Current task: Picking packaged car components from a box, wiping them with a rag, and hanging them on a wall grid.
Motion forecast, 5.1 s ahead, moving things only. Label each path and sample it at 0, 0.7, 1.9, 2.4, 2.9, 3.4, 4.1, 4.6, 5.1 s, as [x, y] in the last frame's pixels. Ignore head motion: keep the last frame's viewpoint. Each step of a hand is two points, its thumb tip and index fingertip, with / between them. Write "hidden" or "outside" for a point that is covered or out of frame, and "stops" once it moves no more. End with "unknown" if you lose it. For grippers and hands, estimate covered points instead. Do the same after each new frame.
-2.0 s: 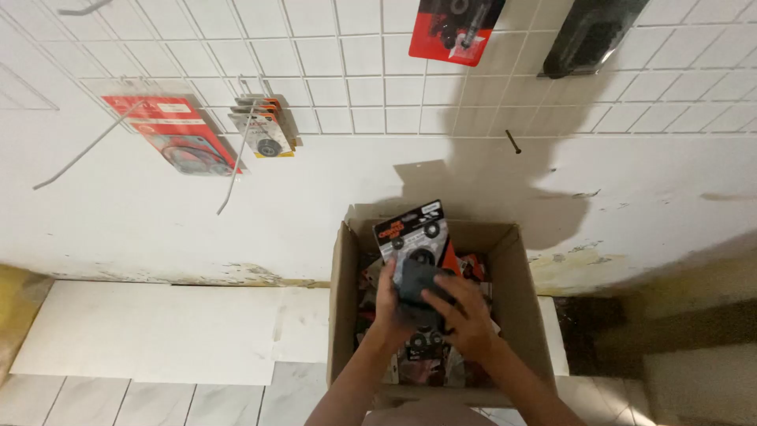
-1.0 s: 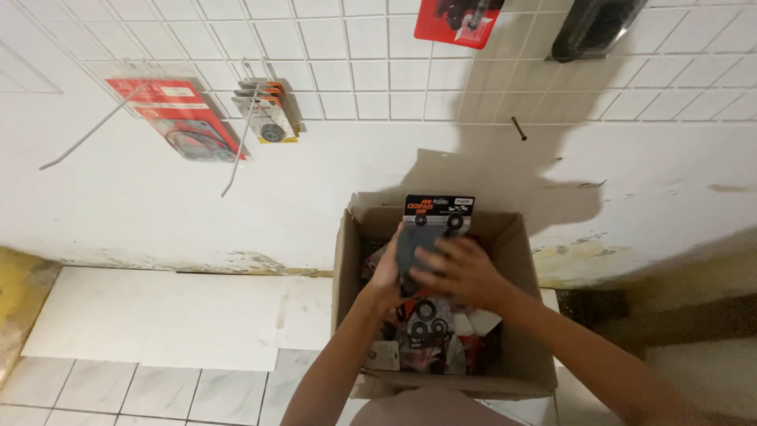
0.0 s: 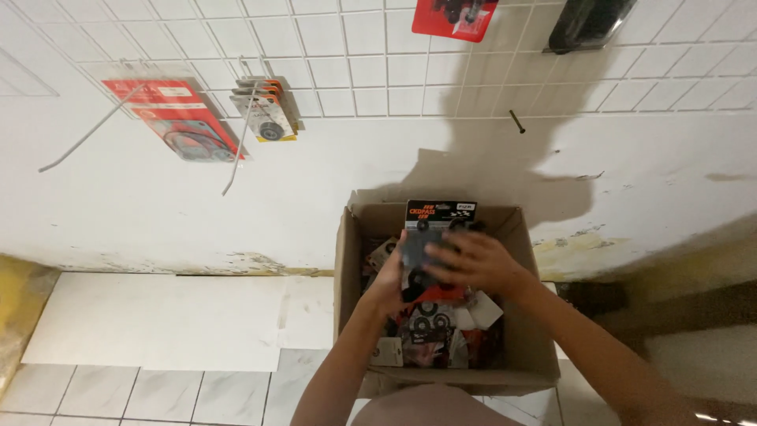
orange and black card pack of round seals: [438, 250] [423, 232] [435, 242] [426, 222] [434, 221] [437, 237] [438, 244] [442, 224] [445, 240]
dark gray rag with yellow trim: [426, 251] [426, 263] [502, 247] [473, 231] [440, 264] [469, 223] [450, 212] [416, 238] [462, 203]
left hand: [398, 233]/[433, 243] [382, 217]/[429, 224] [420, 254]/[421, 236] [413, 235]/[421, 228] [411, 236]/[428, 226] [421, 246]/[440, 241] [446, 275]/[446, 245] [439, 275]/[436, 247] [440, 272]/[444, 243]
right hand: [444, 271]/[427, 267] [444, 289]/[421, 286] [490, 253]/[503, 236] [471, 275]/[465, 229] [452, 298]/[428, 276] [471, 270]/[457, 226] [464, 249]/[464, 205] [434, 266]/[414, 241] [463, 235]/[462, 203]

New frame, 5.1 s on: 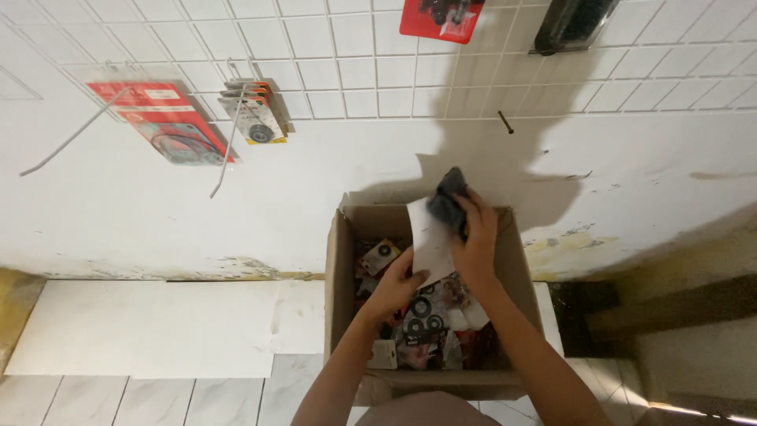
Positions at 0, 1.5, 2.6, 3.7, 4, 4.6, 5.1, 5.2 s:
orange and black card pack of round seals: [433, 240] [426, 242] [423, 234] [428, 226] [426, 225] [428, 234] [430, 236] [435, 241]
dark gray rag with yellow trim: [448, 202] [436, 201] [443, 239] [424, 249] [422, 244] [427, 247] [438, 242] [458, 204]
left hand: [428, 272]/[432, 243] [418, 276]/[413, 238] [391, 229]/[422, 235] [396, 224]/[423, 231] [391, 221]/[424, 228] [395, 224]/[421, 230] [399, 227]/[422, 233] [404, 228]/[421, 233]
right hand: [451, 235]/[448, 203] [448, 247]/[429, 210] [465, 269]/[448, 234] [441, 271]/[420, 254] [441, 277]/[416, 253] [445, 276]/[426, 252] [449, 279]/[436, 241] [472, 241]/[455, 205]

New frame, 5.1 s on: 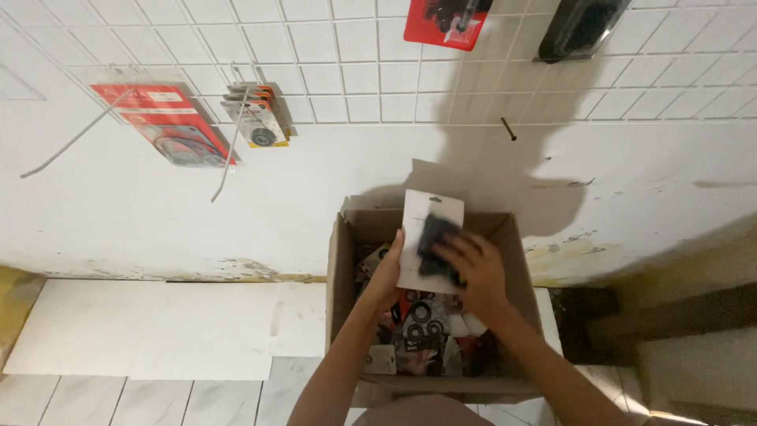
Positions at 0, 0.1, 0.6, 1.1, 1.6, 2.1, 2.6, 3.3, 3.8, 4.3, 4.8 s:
orange and black card pack of round seals: [431, 241] [436, 246] [443, 256] [439, 268] [436, 250] [407, 257] [425, 267] [438, 272] [439, 262] [437, 247] [426, 232]
dark gray rag with yellow trim: [439, 247] [459, 210] [455, 217] [436, 221] [486, 255] [436, 277] [461, 252] [466, 237] [445, 240] [429, 266] [456, 246]
left hand: [400, 232]/[423, 238] [405, 233]/[422, 238] [416, 243]/[438, 248] [403, 239]/[432, 250] [425, 257]/[426, 250] [393, 246]/[431, 241] [408, 275]/[401, 291] [420, 302]/[432, 282] [431, 276]/[439, 260] [401, 248]/[421, 247] [390, 239]/[419, 239]
right hand: [449, 285]/[437, 247] [472, 247]/[456, 211] [468, 249]/[457, 212] [452, 254]/[435, 218] [486, 252]/[480, 248] [446, 298]/[448, 264] [474, 280]/[473, 243] [466, 267]/[462, 231] [452, 274]/[448, 234] [442, 290]/[426, 265] [458, 279]/[448, 248]

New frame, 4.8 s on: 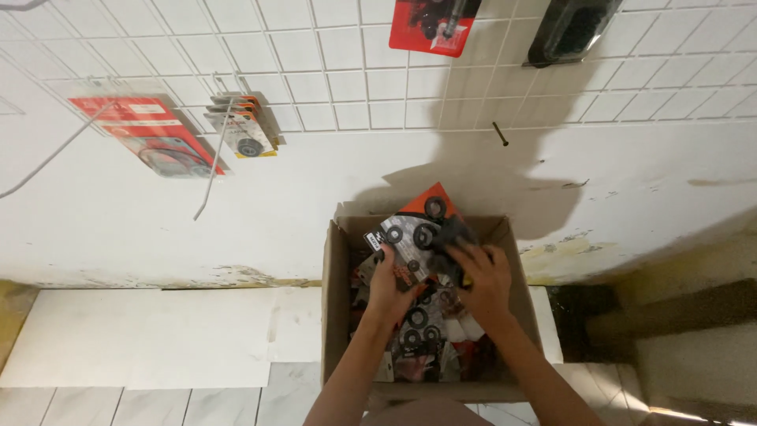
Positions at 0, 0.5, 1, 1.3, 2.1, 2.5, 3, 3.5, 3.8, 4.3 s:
orange and black card pack of round seals: [420, 235] [422, 237] [430, 241] [426, 250] [438, 250] [441, 247] [438, 248] [428, 251] [422, 253] [407, 237]
dark gray rag with yellow trim: [451, 248] [432, 269] [424, 268] [449, 240] [414, 253] [411, 256] [422, 240] [461, 225] [476, 255] [483, 262]
left hand: [383, 244]/[413, 242] [382, 245]/[406, 244] [390, 252]/[412, 246] [398, 253]/[412, 249] [421, 277]/[425, 267] [420, 280]/[423, 269] [415, 269]/[421, 255] [405, 263]/[408, 255] [393, 252]/[398, 246] [388, 251]/[386, 240]
right hand: [453, 282]/[442, 251] [440, 305]/[430, 272] [436, 300]/[417, 276] [450, 280]/[446, 242] [424, 287]/[405, 259] [430, 285]/[404, 262] [442, 257]/[420, 237] [468, 254]/[469, 222] [459, 258]/[458, 245] [470, 265]/[478, 257]

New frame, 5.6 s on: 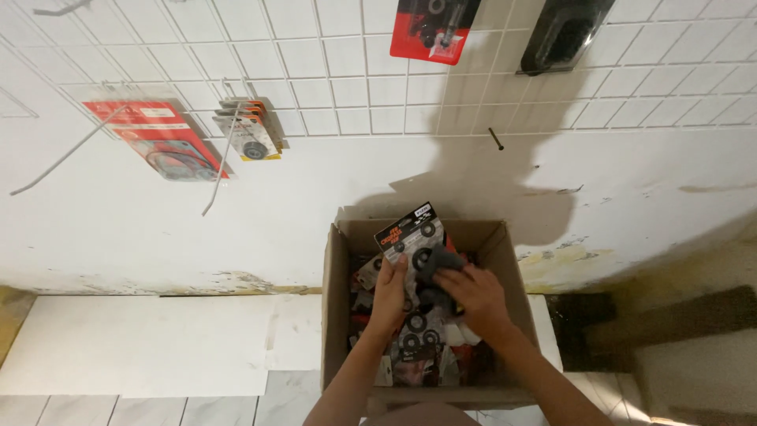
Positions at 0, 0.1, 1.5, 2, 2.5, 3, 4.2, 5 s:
orange and black card pack of round seals: [419, 253] [422, 262] [427, 272] [428, 280] [426, 282] [438, 265] [433, 262] [425, 260]
dark gray rag with yellow trim: [440, 277] [450, 263] [461, 247] [439, 258] [438, 265] [431, 263] [432, 260] [458, 264]
left hand: [401, 258]/[408, 250] [406, 261]/[411, 250] [411, 265]/[404, 245] [413, 270]/[407, 257] [418, 273]/[416, 254] [424, 278]/[428, 258] [421, 279]/[415, 242] [408, 276]/[403, 249]
right hand: [450, 302]/[430, 282] [458, 295]/[449, 264] [465, 258]/[462, 255] [432, 282]/[455, 233] [439, 279]/[449, 250] [445, 277]/[433, 251] [448, 273]/[440, 251] [468, 283]/[462, 260]

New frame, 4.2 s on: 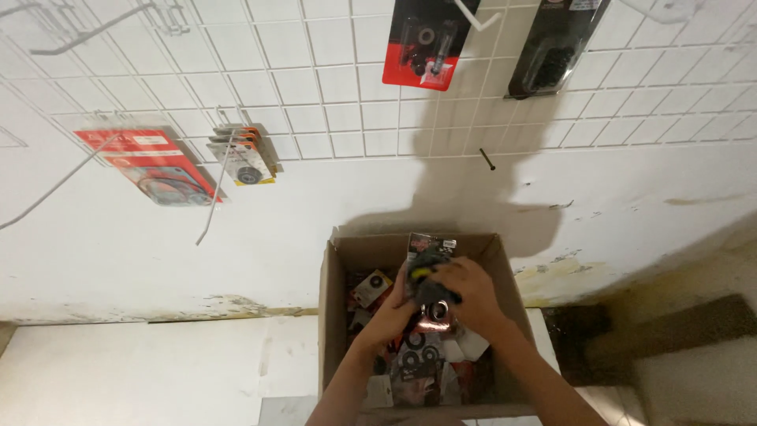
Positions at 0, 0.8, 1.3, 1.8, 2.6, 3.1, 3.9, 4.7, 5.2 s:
orange and black card pack of round seals: [431, 282] [421, 279] [424, 271] [427, 277] [436, 293] [424, 281] [417, 275] [423, 270] [417, 259]
dark gray rag with yellow trim: [429, 279] [456, 283] [442, 287] [443, 276] [437, 271] [421, 298] [440, 295] [453, 282] [445, 298]
left hand: [419, 299]/[411, 262] [405, 295]/[400, 269] [418, 284]/[414, 262] [417, 291]/[415, 268] [423, 301]/[424, 272] [403, 290]/[406, 261] [395, 270]/[398, 265] [396, 267]/[397, 260] [392, 268]/[407, 257]
right hand: [445, 292]/[437, 270] [466, 301]/[459, 279] [456, 295]/[457, 276] [452, 290]/[452, 267] [452, 287]/[441, 268] [442, 304]/[431, 283] [451, 331]/[439, 296] [461, 312]/[454, 285] [458, 309]/[456, 282]

